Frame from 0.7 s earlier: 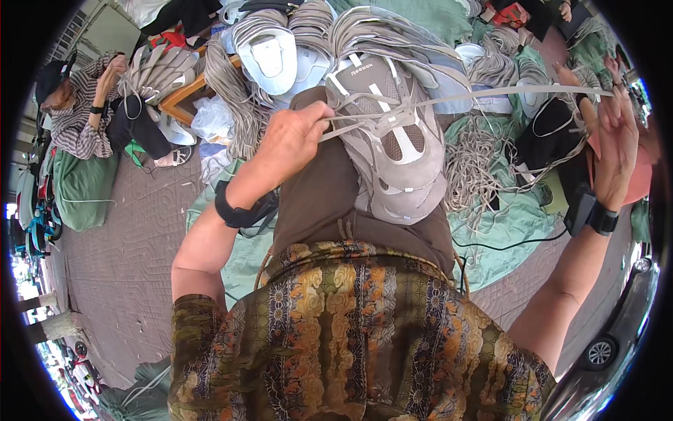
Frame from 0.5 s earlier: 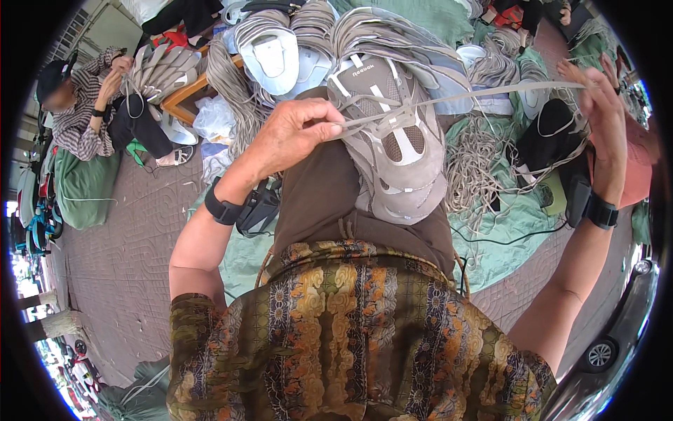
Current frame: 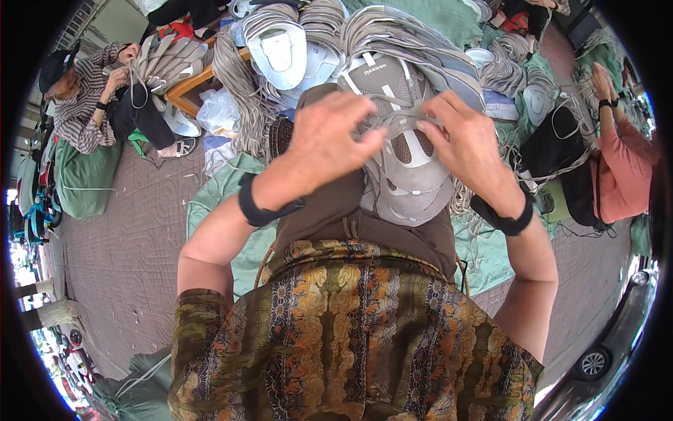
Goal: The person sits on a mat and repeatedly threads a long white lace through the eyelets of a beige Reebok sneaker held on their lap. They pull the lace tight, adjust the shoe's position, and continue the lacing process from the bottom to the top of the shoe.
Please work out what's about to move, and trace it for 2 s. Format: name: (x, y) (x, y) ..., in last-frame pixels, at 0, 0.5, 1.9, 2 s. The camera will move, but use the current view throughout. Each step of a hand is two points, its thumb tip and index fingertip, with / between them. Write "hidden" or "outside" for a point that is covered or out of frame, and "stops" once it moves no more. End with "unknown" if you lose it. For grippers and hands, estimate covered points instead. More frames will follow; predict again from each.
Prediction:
long off-white shoelace: (394, 116) (393, 117) (443, 85) (442, 83)
right hand: (427, 126)/(429, 116) (410, 110)/(413, 107) (573, 39)/(557, 17) (569, 38)/(557, 13)

